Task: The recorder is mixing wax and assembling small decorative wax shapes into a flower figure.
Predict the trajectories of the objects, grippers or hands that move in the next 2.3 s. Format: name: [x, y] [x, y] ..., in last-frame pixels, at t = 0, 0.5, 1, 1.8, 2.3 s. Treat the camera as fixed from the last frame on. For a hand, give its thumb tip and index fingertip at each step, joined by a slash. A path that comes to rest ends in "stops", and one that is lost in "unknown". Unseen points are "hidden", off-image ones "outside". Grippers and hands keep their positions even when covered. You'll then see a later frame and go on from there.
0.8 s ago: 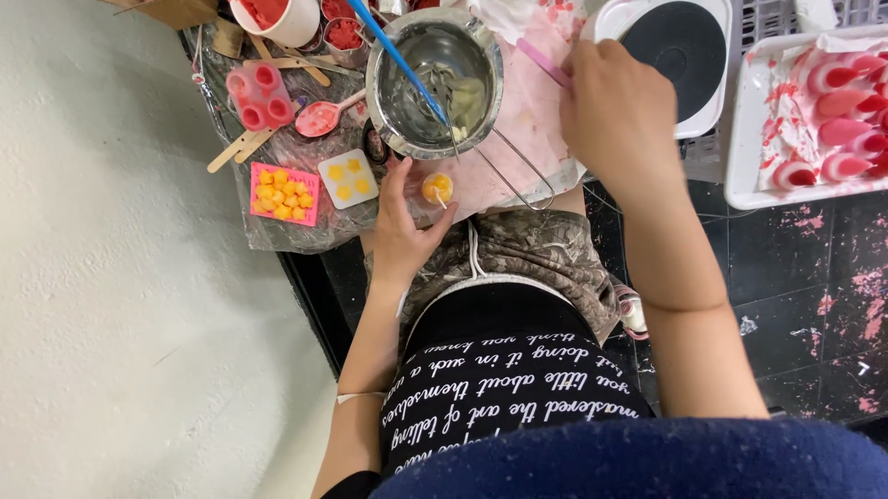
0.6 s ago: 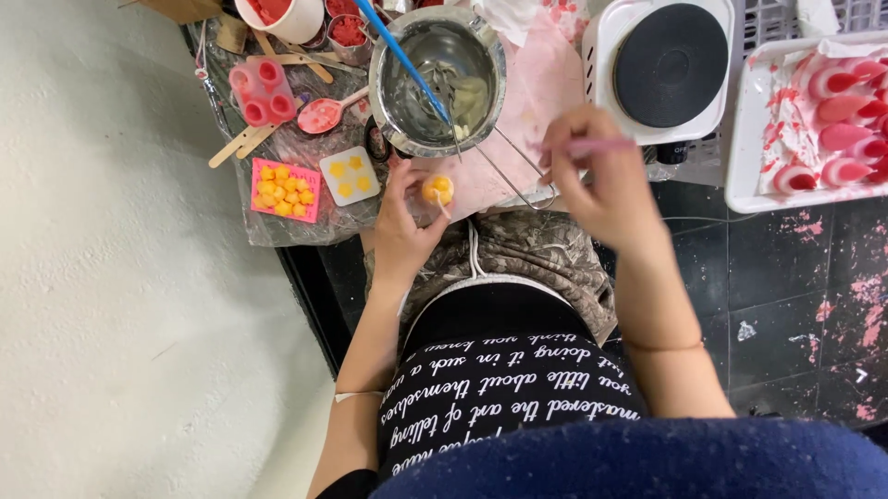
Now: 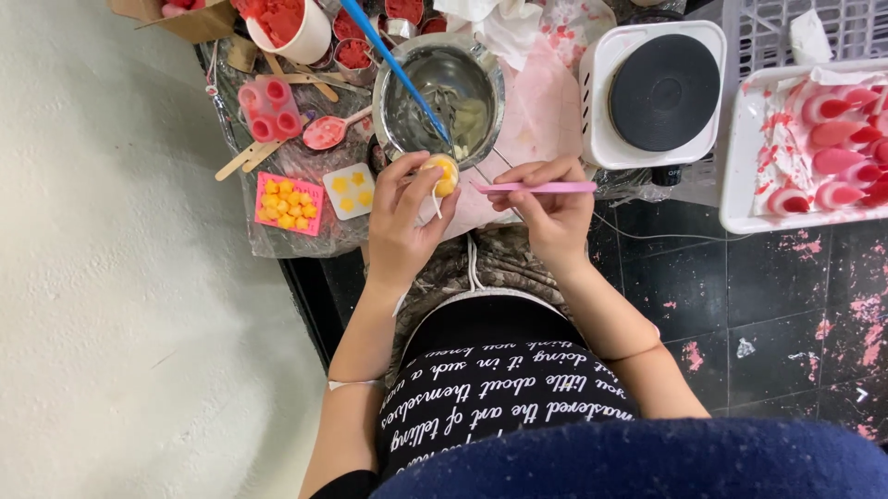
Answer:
pink tweezers: [538, 187] [533, 181] [535, 184] [534, 164] [531, 163]
right hand: [513, 189]/[533, 180] [511, 182]/[530, 173] [510, 183]/[530, 175] [514, 162]/[530, 154] [510, 163]/[526, 154]

